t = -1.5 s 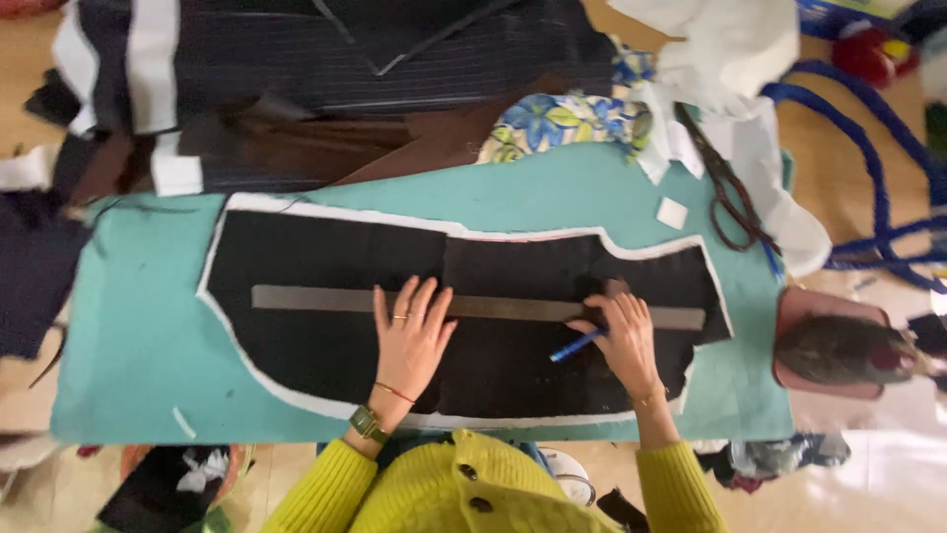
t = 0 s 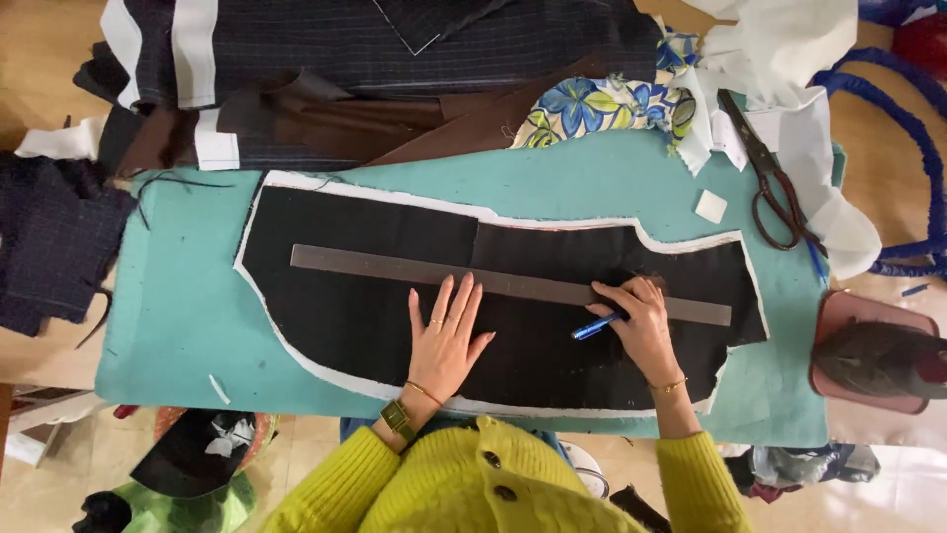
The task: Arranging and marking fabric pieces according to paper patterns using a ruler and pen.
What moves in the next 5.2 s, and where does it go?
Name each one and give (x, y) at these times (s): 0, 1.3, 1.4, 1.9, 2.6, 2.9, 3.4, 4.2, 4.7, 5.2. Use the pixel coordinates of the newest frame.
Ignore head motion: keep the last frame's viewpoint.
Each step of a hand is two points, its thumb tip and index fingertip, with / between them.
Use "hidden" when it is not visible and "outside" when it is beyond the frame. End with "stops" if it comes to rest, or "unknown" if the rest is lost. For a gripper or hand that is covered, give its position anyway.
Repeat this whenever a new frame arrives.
long clear ruler: (511, 284) (507, 308) stops
blue pen: (598, 324) (602, 350) (601, 351) (602, 351) (601, 320) (550, 260) (550, 252) (583, 319) (575, 357) (567, 297)
left hand: (493, 330)/(483, 285) (490, 348)/(479, 308) (490, 348)/(479, 308) (490, 348)/(480, 308) (493, 347)/(490, 311) (503, 341)/(493, 310) (499, 343)/(494, 309) (493, 307)/(499, 255) (489, 306)/(498, 292) (484, 320)/(490, 253)
right hand: (590, 306)/(592, 283) (594, 327)/(590, 305) (593, 326)/(590, 304) (592, 326)/(594, 302) (596, 287)/(596, 271) (553, 246)/(556, 230) (562, 250)/(564, 242) (593, 317)/(597, 306) (578, 357)/(580, 351) (582, 296)/(570, 267)

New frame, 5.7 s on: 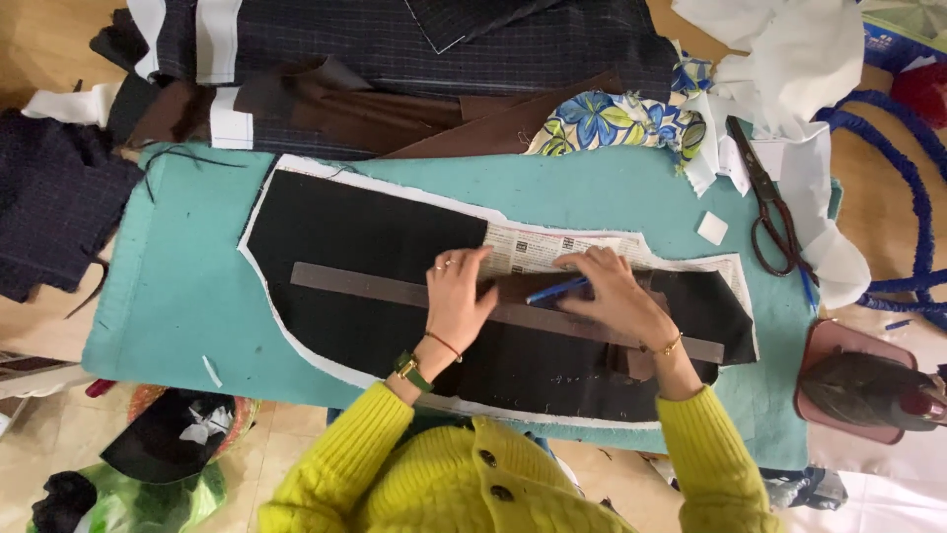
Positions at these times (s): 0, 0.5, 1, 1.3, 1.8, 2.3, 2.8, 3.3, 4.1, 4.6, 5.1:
blue pen: (558, 289) (562, 267) (562, 267) (561, 265) (554, 288) (535, 365) (530, 365) (571, 309) (516, 299) (596, 334) (595, 351)
left hand: (494, 293)/(490, 250) (502, 367)/(498, 318) (501, 371)/(498, 314) (502, 371)/(499, 314) (492, 314)/(492, 311) (473, 306)/(495, 274) (482, 313)/(496, 300) (476, 337)/(492, 315) stops
right hand: (566, 306)/(556, 263) (574, 265)/(569, 256) (576, 264)/(569, 258) (574, 263)/(570, 259) (570, 288)/(568, 282) (554, 353)/(550, 349) (548, 363)/(552, 357) (553, 317)/(549, 320) (492, 295)/(491, 292) (568, 334)/(579, 332) (548, 376)/(577, 347)

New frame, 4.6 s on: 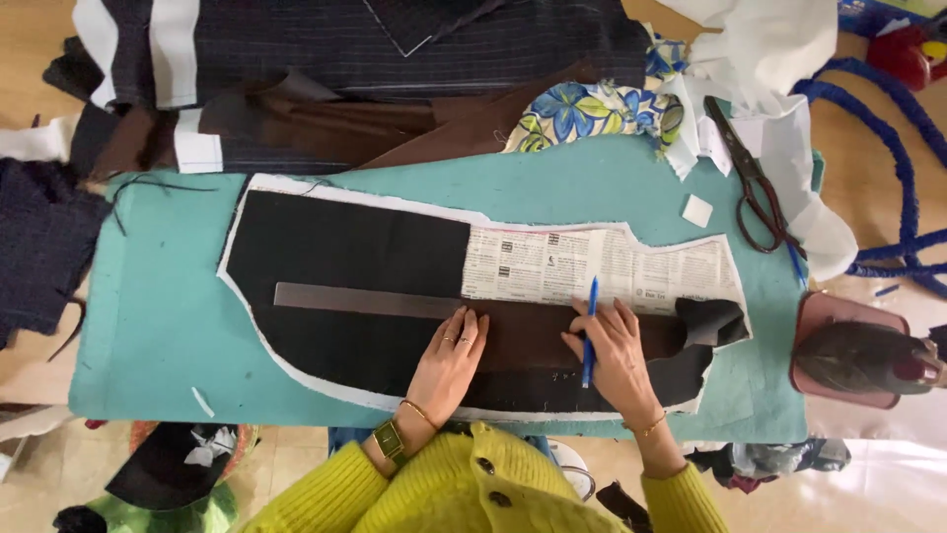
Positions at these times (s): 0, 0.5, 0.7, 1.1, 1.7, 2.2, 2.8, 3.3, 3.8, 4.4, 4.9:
blue pen: (590, 332) (590, 348) (599, 329) (609, 285) (609, 280) (601, 311) (615, 349) (616, 306) (621, 309) (629, 313) (701, 354)
left hand: (469, 343)/(484, 319) (474, 343)/(486, 321) (485, 319)/(489, 304) (545, 310)/(545, 246) (544, 317)/(540, 283) (542, 309)/(546, 302) (530, 345)/(550, 327) (524, 354)/(549, 336) (519, 359)/(547, 338) (516, 360)/(547, 338) (546, 307)/(551, 299)
right hand: (562, 333)/(572, 330) (546, 377)/(572, 346) (564, 357)/(587, 334) (597, 314)/(600, 288) (584, 328)/(597, 289) (614, 332)/(591, 314) (577, 371)/(595, 348) (576, 298)/(584, 296) (590, 297)/(600, 306) (596, 300)/(606, 306) (699, 334)/(685, 307)

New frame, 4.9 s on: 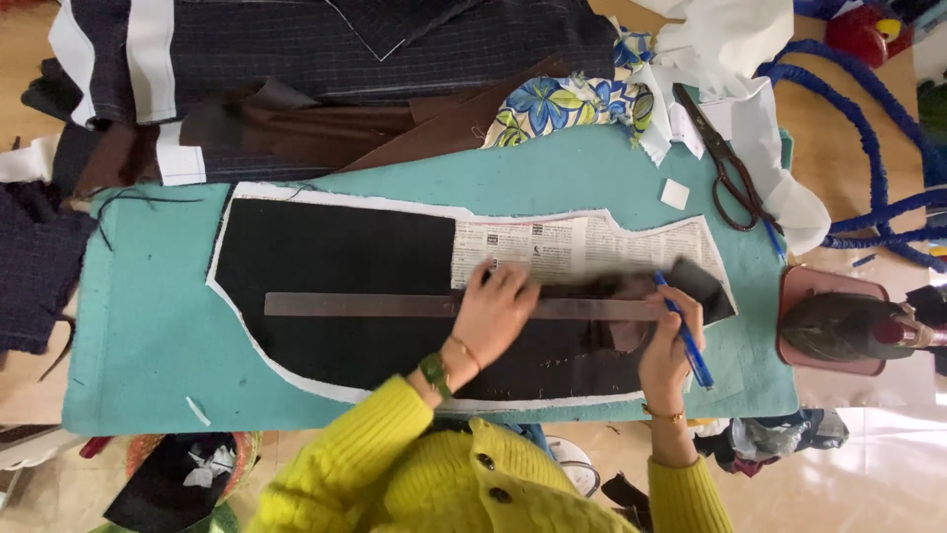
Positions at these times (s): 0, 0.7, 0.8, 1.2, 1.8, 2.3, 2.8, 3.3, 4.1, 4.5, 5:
long clear ruler: (451, 306) (451, 306) (451, 306) (451, 306) (523, 310) (609, 352) (594, 394) (591, 403) stops
blue pen: (684, 330) (650, 288) (659, 283) (692, 271) (590, 329) (595, 451) (608, 456) (716, 304) (676, 335) (598, 344) (589, 351)
left hand: (532, 297)/(537, 289) (555, 308)/(563, 291) (563, 315)/(572, 299) (561, 316)/(567, 300) (518, 321)/(509, 307) (560, 337)/(568, 293) (574, 345)/(572, 295) (573, 342)/(579, 298) (551, 320)/(555, 295) (541, 287)/(544, 266) (496, 247)/(498, 233)
right hand: (679, 311)/(665, 286) (638, 269)/(626, 258) (643, 262)/(632, 252) (684, 254)/(678, 240) (560, 323)/(580, 320) (581, 414)/(595, 436) (597, 421)/(609, 436) (699, 285)/(727, 273) (683, 308)/(651, 283) (590, 314)/(583, 319) (579, 326)/(573, 318)

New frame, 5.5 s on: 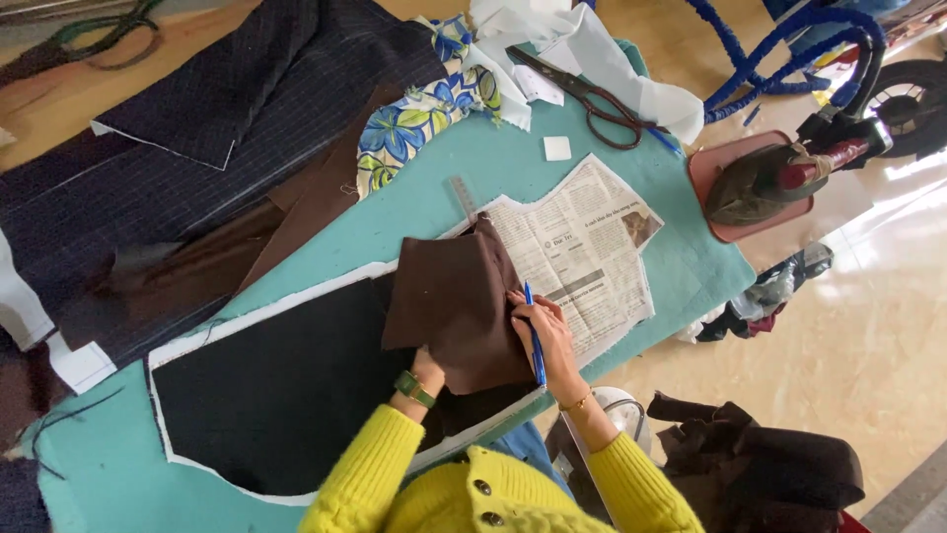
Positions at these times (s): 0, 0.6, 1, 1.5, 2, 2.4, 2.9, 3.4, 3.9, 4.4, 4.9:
long clear ruler: (556, 397) (556, 397) (556, 397) (556, 397) (552, 398) (577, 460) outside (574, 410) (564, 301) (546, 292) (532, 294)
blue pen: (534, 335) (534, 334) (567, 299) (563, 296) (599, 427) (610, 500) (648, 456) (690, 407) (658, 260) (633, 234) (617, 239)
black and brown fabric panel: (402, 348) (401, 346) (397, 345) (397, 345) (397, 345) (400, 354) (348, 397) (263, 437) (249, 443) stops
left hand: (404, 255)/(399, 246) (499, 309)/(509, 286) (524, 326)/(517, 296) (523, 326)/(518, 297) (518, 350)/(510, 300) (457, 316)/(470, 321) (292, 425)/(301, 422) outside/(97, 530) (271, 480)/(249, 476) (458, 374)/(421, 347) (446, 374)/(405, 349)
right hand: (511, 317)/(510, 312) (511, 318)/(509, 311) (545, 277)/(535, 285) (539, 275)/(531, 289) (578, 401)/(585, 410) (598, 461)/(602, 479) (722, 527)/outside (664, 375)/(682, 404) (623, 248)/(644, 260) (609, 221)/(623, 231) (592, 226)/(604, 235)

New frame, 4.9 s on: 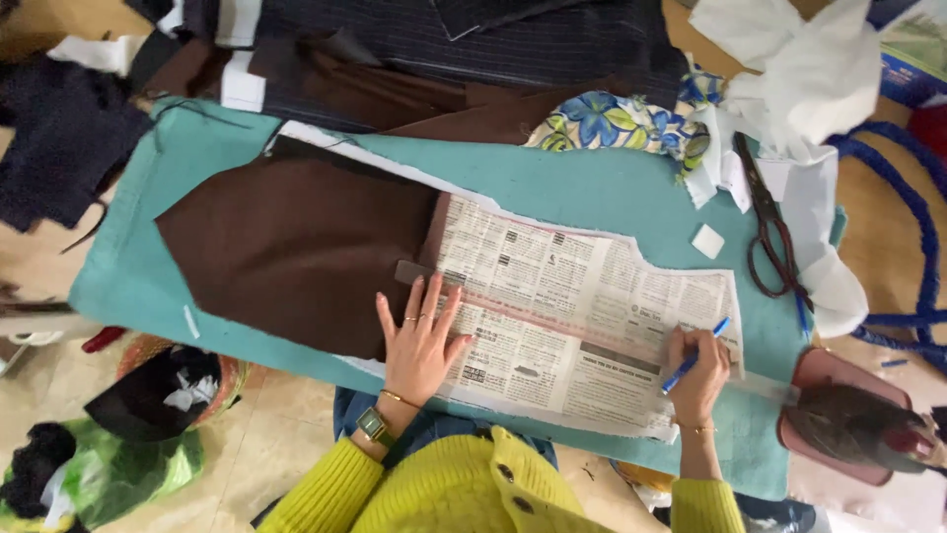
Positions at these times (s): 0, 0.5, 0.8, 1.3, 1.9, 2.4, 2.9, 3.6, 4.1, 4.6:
blue pen: (692, 357) (682, 355) (681, 351) (680, 350) (678, 352) (678, 350) (562, 291) (541, 293) (631, 319) (590, 300)
left hand: (471, 335)/(462, 287) (471, 334)/(472, 292) (470, 334)/(471, 292) (469, 332)/(470, 292) (471, 333)/(470, 291) (497, 352)/(499, 303) (499, 353)/(499, 301) (496, 354)/(500, 305) stops
right hand: (679, 329)/(684, 344) (667, 330)/(673, 343) (667, 325)/(672, 340) (667, 321)/(672, 338) (666, 326)/(671, 340) (663, 323)/(672, 339) (538, 285)/(533, 282) (512, 289)/(515, 292) (603, 312)/(605, 319) (568, 292)/(562, 289)

